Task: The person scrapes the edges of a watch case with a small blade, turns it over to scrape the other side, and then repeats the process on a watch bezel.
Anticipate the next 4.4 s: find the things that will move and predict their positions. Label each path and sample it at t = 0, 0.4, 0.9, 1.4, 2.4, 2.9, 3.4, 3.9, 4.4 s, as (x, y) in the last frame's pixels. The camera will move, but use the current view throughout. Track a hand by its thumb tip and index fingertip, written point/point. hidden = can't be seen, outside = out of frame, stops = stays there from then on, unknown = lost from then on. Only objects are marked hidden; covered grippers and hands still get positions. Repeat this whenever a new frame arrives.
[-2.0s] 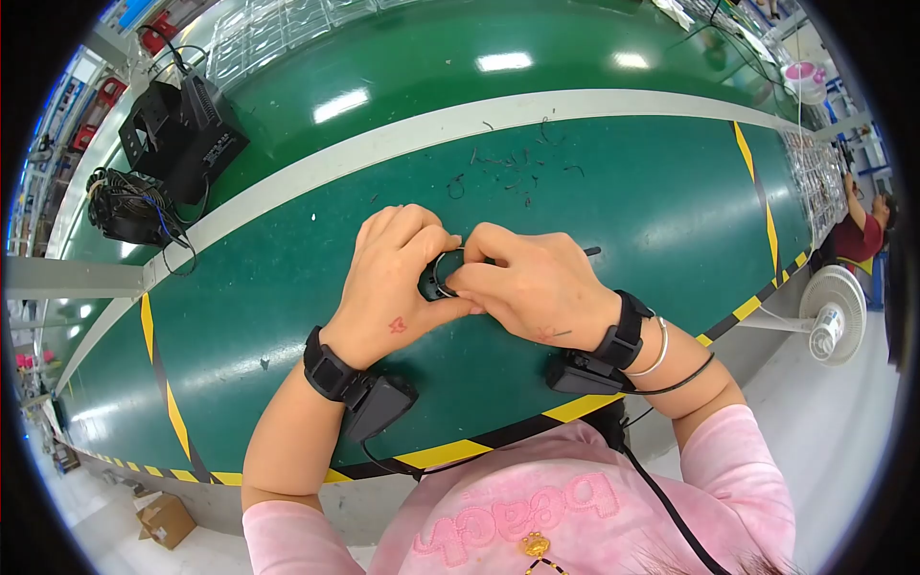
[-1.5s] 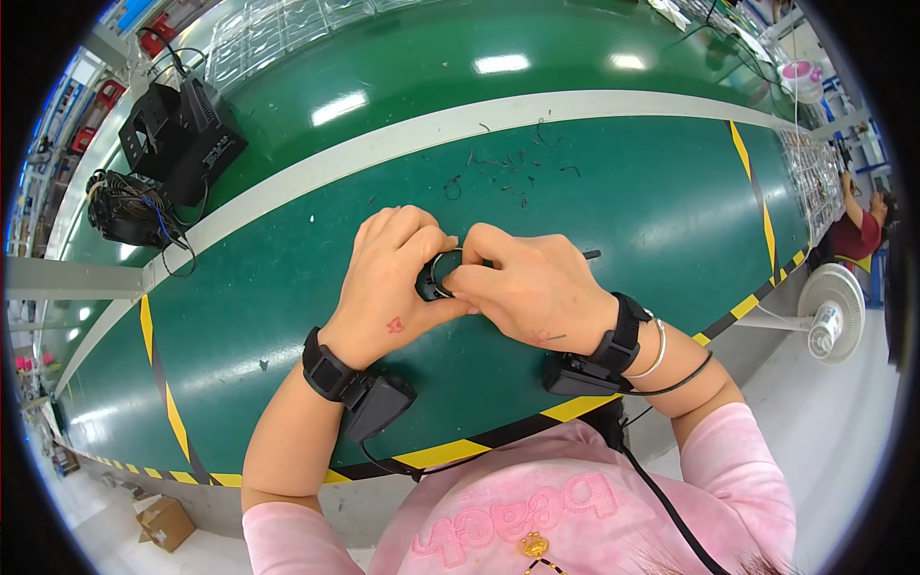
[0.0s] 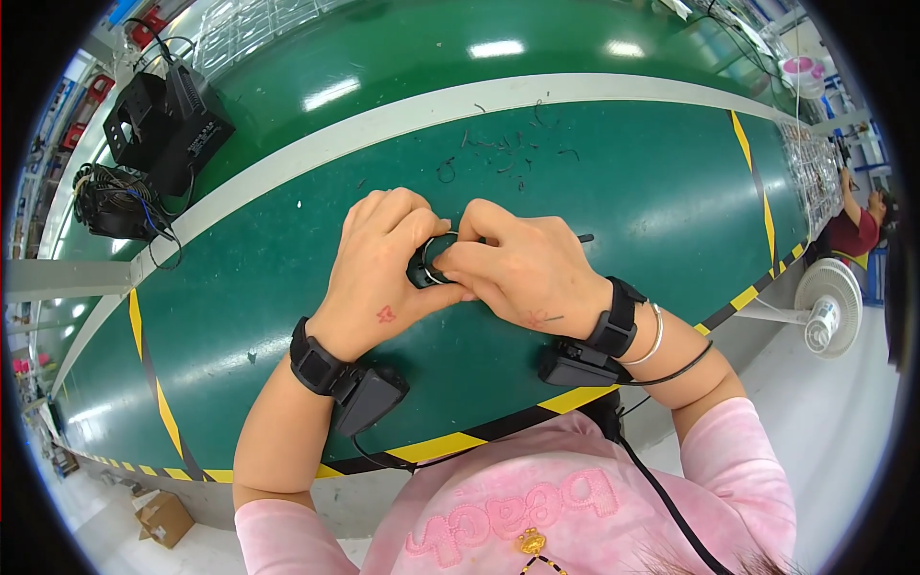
black watch case with silver rim: (444, 259) (445, 260) (443, 256) (447, 259) (446, 243) (430, 251) (422, 255) (448, 250) (447, 250)
small knife with yellow-wrapped handle: (517, 253) (519, 258) (517, 256) (520, 261) (521, 243) (498, 238) (508, 241) (518, 244) (517, 247)
left hand: (464, 289)/(441, 236) (464, 289)/(442, 238) (457, 283)/(436, 234) (458, 282)/(437, 236) (454, 266)/(437, 220) (428, 287)/(423, 232) (445, 283)/(429, 235) (454, 282)/(437, 230) unknown
right hand: (460, 276)/(452, 272) (461, 279)/(454, 278) (455, 268)/(453, 268) (459, 274)/(454, 270) (454, 255)/(450, 249) (437, 263)/(442, 258) (447, 270)/(447, 262) (460, 271)/(451, 265) (458, 272)/(450, 266)

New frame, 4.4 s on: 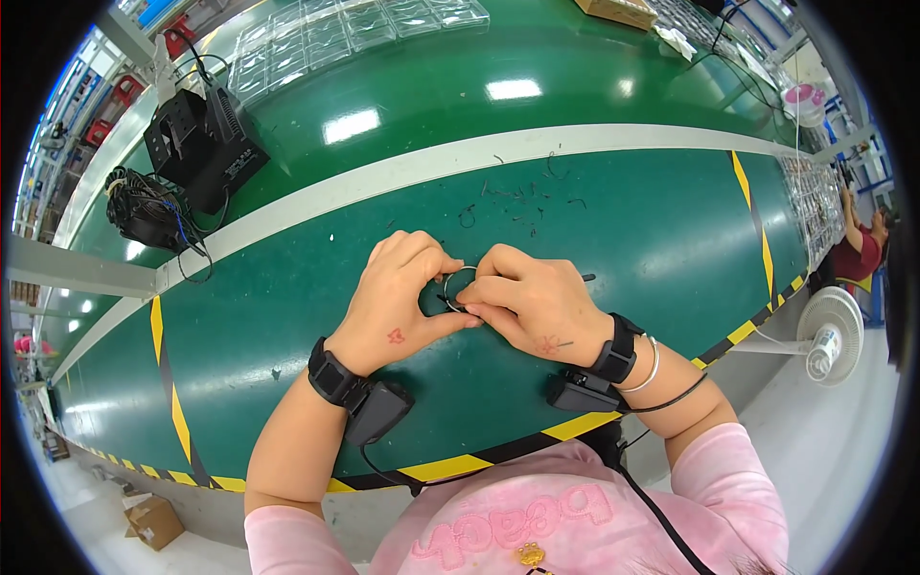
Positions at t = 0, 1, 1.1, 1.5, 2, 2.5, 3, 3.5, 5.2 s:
small knife with yellow-wrapped handle: (526, 287) (523, 289) (523, 291) (526, 294) (522, 290) (522, 288) (520, 286) (518, 284) (535, 243)
right hand: (472, 309)/(465, 303) (469, 306)/(464, 299) (471, 307)/(466, 301) (474, 306)/(467, 301) (475, 304)/(464, 296) (470, 304)/(465, 300) (467, 297)/(460, 293) (463, 290)/(462, 282) (515, 248)/(520, 225)

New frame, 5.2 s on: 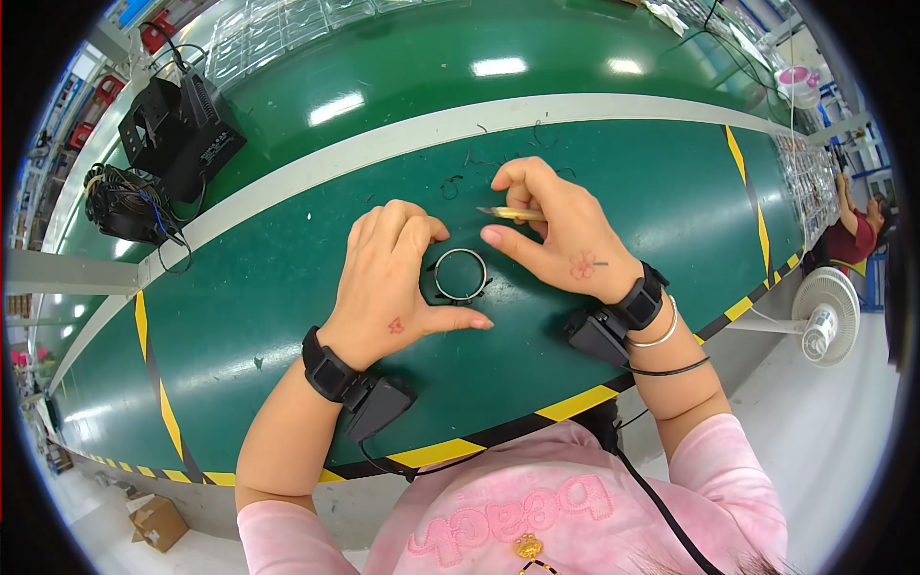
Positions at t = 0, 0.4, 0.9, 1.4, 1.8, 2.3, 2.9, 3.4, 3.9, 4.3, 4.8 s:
small knife with yellow-wrapped handle: (523, 214) (521, 255) (515, 262) (516, 262) (517, 265) (517, 266) (512, 261) stops
left hand: (467, 304)/(436, 239) (458, 306)/(458, 247) (461, 304)/(456, 250) unknown
right hand: (502, 221)/(506, 196) (472, 285)/(462, 277) (467, 291)/(463, 291) (465, 292)/(458, 286) (465, 291)/(457, 287) (462, 288)/(455, 284) (454, 280)/(449, 275) stops

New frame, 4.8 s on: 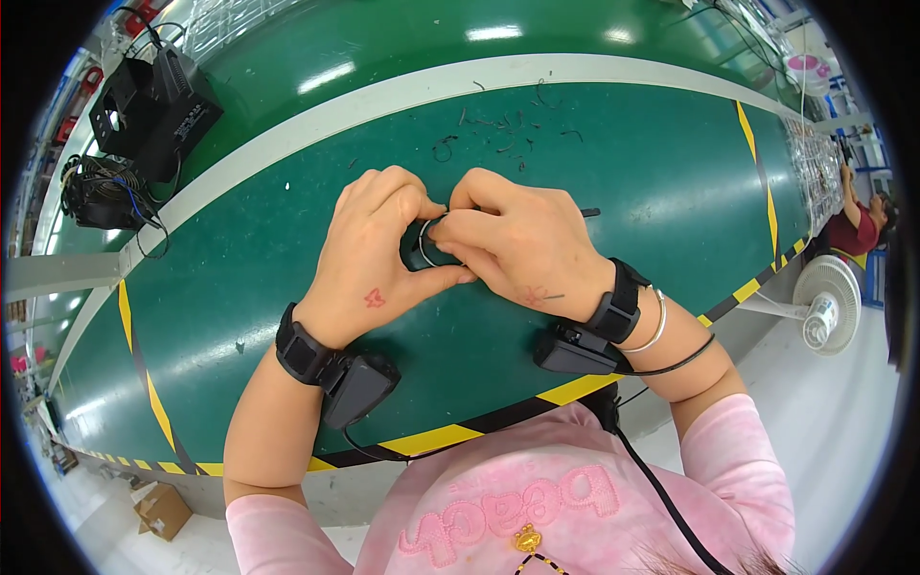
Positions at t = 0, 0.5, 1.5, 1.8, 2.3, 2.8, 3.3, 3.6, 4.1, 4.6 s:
black watch case with silver rim: (444, 241) (446, 241) (445, 239) (444, 231) (439, 215) (451, 225) (458, 224) (459, 204) (421, 198) (425, 204)
small knife with yellow-wrapped handle: (515, 224) (515, 225) (518, 219) (505, 208) (515, 209) (525, 213) (542, 223) (542, 214) (519, 176) (520, 194)
left hand: (456, 272)/(436, 220) (459, 269)/(437, 217) (449, 271)/(436, 214) (451, 262)/(436, 204) (455, 251)/(439, 176) (461, 258)/(452, 187) (391, 194)/(417, 189) (430, 230)/(437, 166) (436, 237)/(422, 151) (431, 241)/(430, 163)
right hand: (453, 247)/(450, 244) (454, 250)/(451, 248) (454, 235)/(449, 229) (467, 211)/(460, 198) (465, 207)/(465, 177) (476, 215)/(482, 212) (483, 217)/(494, 220) (474, 211)/(488, 208) (486, 186)/(491, 174) (461, 186)/(471, 178)

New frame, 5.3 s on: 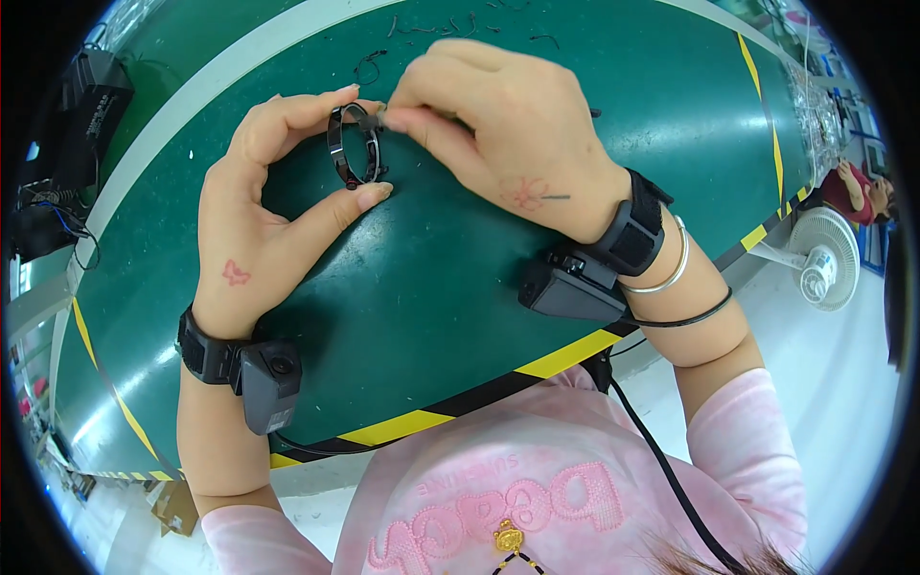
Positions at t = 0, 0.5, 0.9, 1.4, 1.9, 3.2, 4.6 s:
small knife with yellow-wrapped handle: (474, 118) (478, 110) (484, 112) (488, 124) (492, 119) (491, 112) (453, 122)
left hand: (367, 191)/(357, 94) (368, 191)/(359, 94) (360, 196)/(355, 95) (359, 195)/(355, 96) (357, 197)/(353, 101) (356, 196)/(348, 98) (346, 185)/(341, 92)

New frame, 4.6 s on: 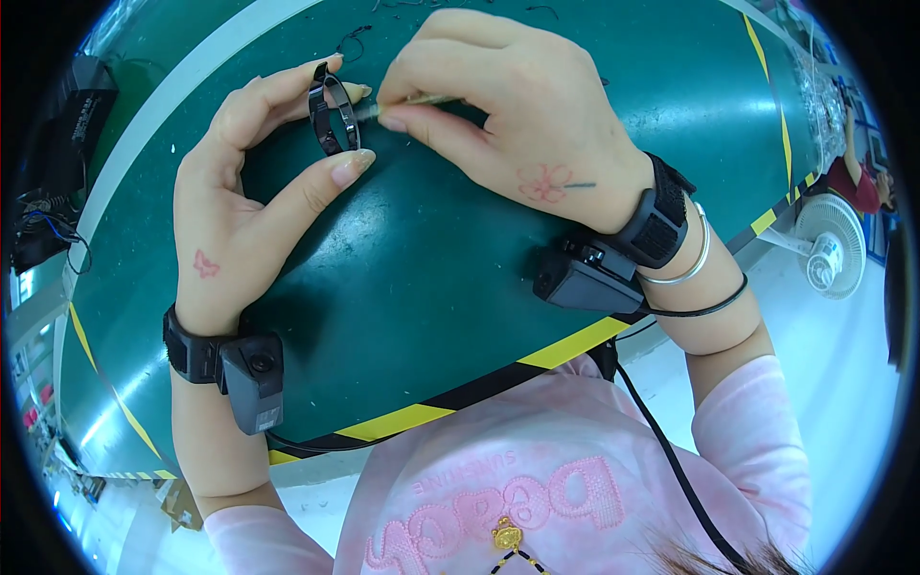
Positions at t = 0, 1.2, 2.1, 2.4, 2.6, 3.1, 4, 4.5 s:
black watch case with silver rim: (333, 114) (315, 110) (346, 133) (342, 133) (342, 128) (307, 112) (345, 129) (345, 134)
small knife with yellow-wrapped handle: (446, 99) (456, 90) (418, 115) (434, 122) (443, 125) (464, 97) (414, 132) (422, 105)
left hand: (334, 171)/(325, 73) (335, 156)/(310, 67) (356, 192)/(318, 76) (363, 198)/(326, 78) (361, 195)/(318, 74) (364, 192)/(300, 46) (343, 168)/(335, 133) (300, 138)/(279, 115)
right hand: (388, 109)/(398, 99) (369, 105)/(365, 93) (353, 106)/(373, 77) (368, 101)/(380, 83) (372, 94)/(375, 77) (393, 71)/(399, 54) (399, 153)/(391, 130) (403, 115)/(402, 99)

